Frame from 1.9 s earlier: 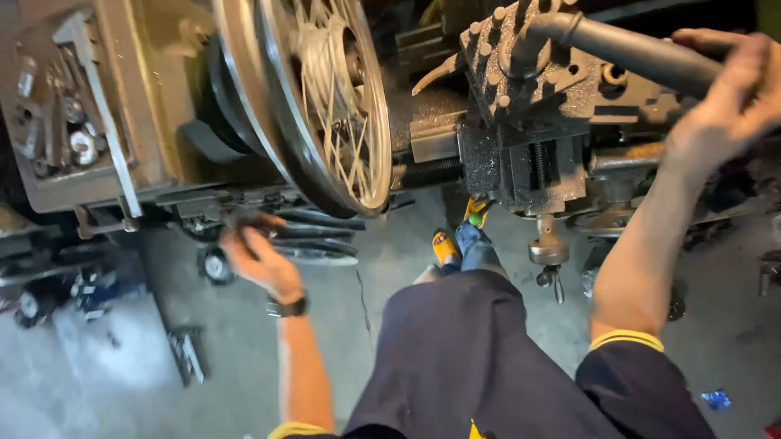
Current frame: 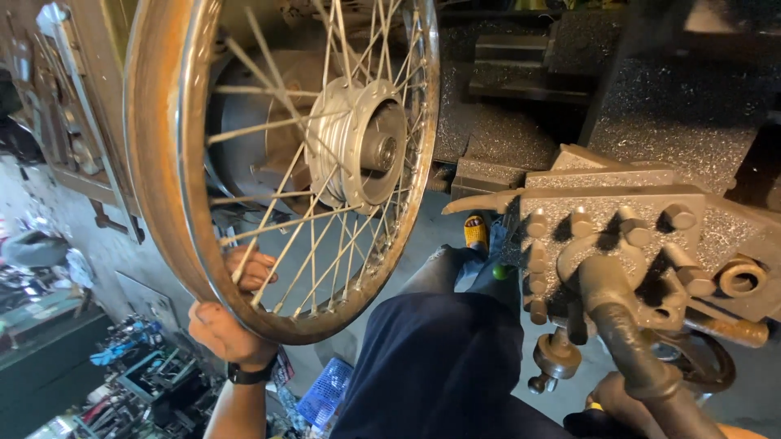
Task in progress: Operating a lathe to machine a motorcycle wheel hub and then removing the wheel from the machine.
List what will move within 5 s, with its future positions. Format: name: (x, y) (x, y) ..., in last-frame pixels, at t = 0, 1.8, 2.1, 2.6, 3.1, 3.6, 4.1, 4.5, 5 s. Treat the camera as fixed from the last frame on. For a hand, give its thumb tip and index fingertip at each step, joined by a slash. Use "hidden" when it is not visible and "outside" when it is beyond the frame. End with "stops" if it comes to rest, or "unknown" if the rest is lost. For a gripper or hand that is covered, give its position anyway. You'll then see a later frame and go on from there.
spoked motorcycle wheel: (327, 140) (353, 206) (353, 206) (374, 183) (335, 176) stops
small ball-ended crank handle: (547, 376) (547, 376) (547, 376) (547, 376) (547, 376) (547, 376) (547, 376) (533, 359) (511, 344)
lathe carriage handwheel: (689, 360) (689, 360) (689, 360) (689, 360) (689, 360) (689, 360) (689, 360) (660, 344) (632, 330)
left hand: (204, 313)/(236, 306) (236, 298)/(262, 299) (309, 237)/(322, 240) (298, 213)/(307, 206) (294, 211)/(318, 204) (458, 384)/(457, 390) (517, 379)/(503, 362) (526, 371)/(506, 349) (505, 351)/(520, 357)

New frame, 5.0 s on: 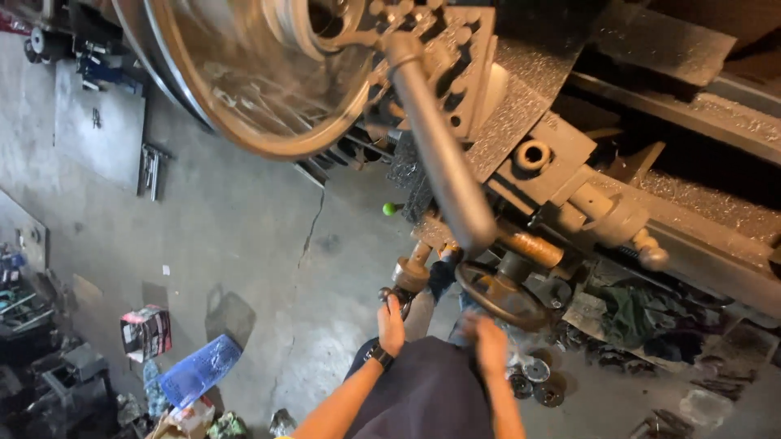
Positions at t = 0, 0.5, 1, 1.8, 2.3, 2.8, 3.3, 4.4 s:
lathe carriage handwheel: (502, 296) (488, 294) (494, 293) (496, 298) (489, 314) (486, 324) (479, 321) (486, 310)
left hand: (391, 297)/(404, 310) (369, 277)/(409, 297) (411, 309)/(373, 279) (410, 308)/(381, 271) (410, 309)/(382, 274) (410, 310)/(382, 276) (410, 309)/(382, 276) (407, 302)/(374, 270)
right hand: (487, 322)/(477, 321) (489, 279)/(502, 276) (518, 312)/(523, 315) (509, 319)/(522, 314) (504, 319)/(519, 323) (495, 320)/(512, 329) (488, 316)/(506, 322) (479, 313)/(508, 314)

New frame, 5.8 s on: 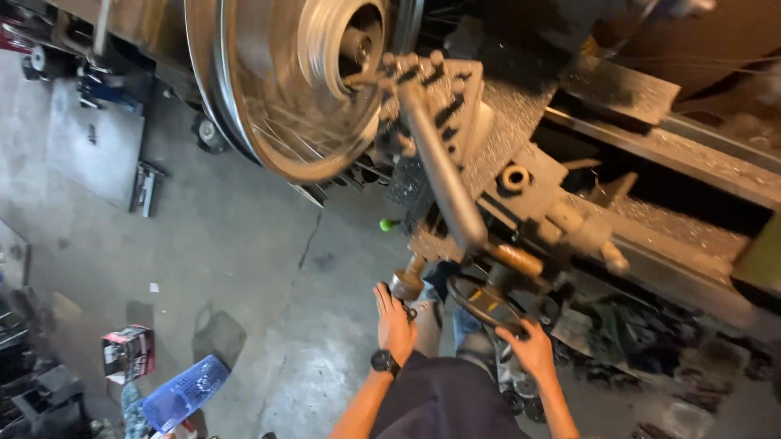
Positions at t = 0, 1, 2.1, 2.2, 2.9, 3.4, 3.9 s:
small ball-ended crank handle: (400, 302) (399, 295) (392, 315) (391, 313) (391, 296) (385, 297) (397, 300)
left hand: (410, 320)/(396, 295) (399, 312)/(401, 303) (392, 336)/(413, 318) (390, 330)/(411, 316) (407, 312)/(406, 315) (387, 300)/(392, 292) (408, 310)/(382, 290)
right hand: (499, 329)/(510, 323) (487, 325)/(505, 337) (481, 329)/(501, 341) (480, 328)/(502, 341) (473, 318)/(498, 326) (478, 328)/(503, 335) (472, 325)/(498, 331)

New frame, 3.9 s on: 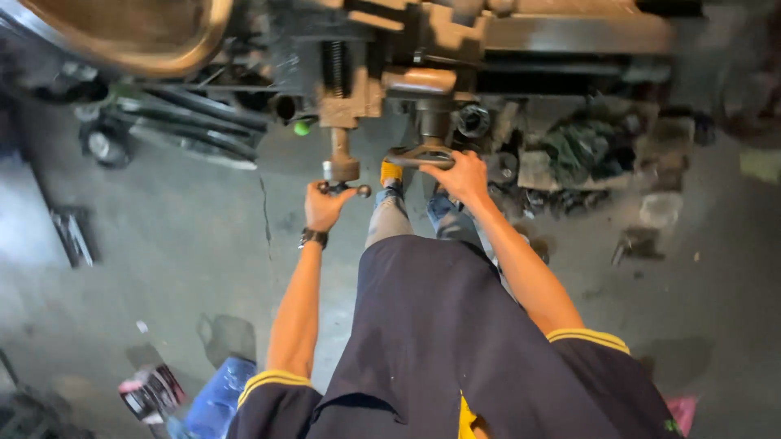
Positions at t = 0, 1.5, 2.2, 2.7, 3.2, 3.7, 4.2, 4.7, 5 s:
left hand: (356, 191)/(325, 187) (352, 188)/(340, 192) (354, 176)/(356, 175) (366, 175)/(351, 178) (371, 176)/(332, 177) (372, 196)/(325, 180) (372, 186)/(378, 197) (334, 182)/(374, 199) (356, 192)/(329, 182)

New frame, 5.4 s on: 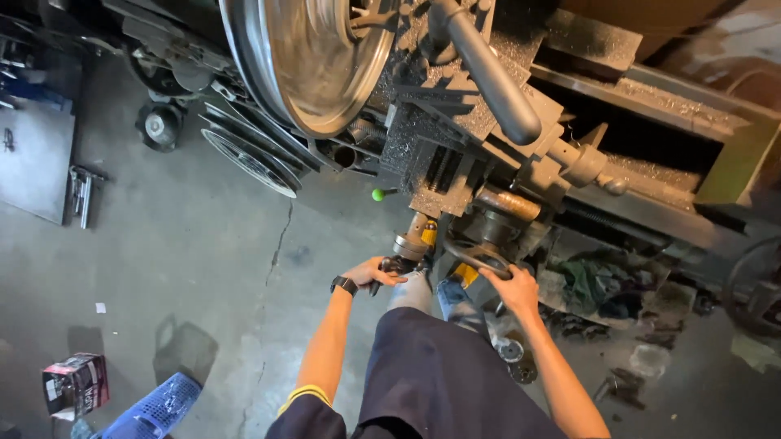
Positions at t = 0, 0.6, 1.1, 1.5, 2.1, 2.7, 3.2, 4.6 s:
left hand: (399, 283)/(406, 263) (402, 265)/(397, 263) (411, 273)/(405, 272) (411, 265)/(399, 255) (412, 266)/(386, 254) (400, 260)/(383, 256) (404, 263)/(386, 257) (428, 256)/(396, 246)

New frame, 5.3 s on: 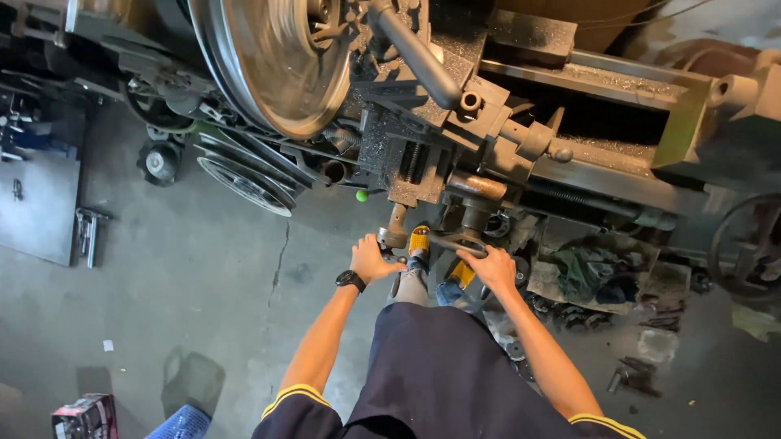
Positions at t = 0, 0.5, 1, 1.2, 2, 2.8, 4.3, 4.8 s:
lathe carriage handwheel: (458, 244) (458, 245) (459, 245) (460, 244) (466, 249) (467, 248) (471, 253) (476, 265)
left hand: (406, 270)/(377, 241) (408, 271)/(376, 241) (409, 271)/(377, 243) (404, 266)/(378, 242) (391, 253)/(372, 255) (390, 252)/(379, 259) (375, 264)/(397, 283) (383, 253)/(387, 259)
right hand: (457, 251)/(483, 252) (458, 251)/(483, 253) (459, 251)/(482, 255) (464, 248)/(483, 254) (495, 251)/(495, 246) (496, 249)/(499, 244) (485, 262)/(502, 246) (498, 274)/(508, 262)

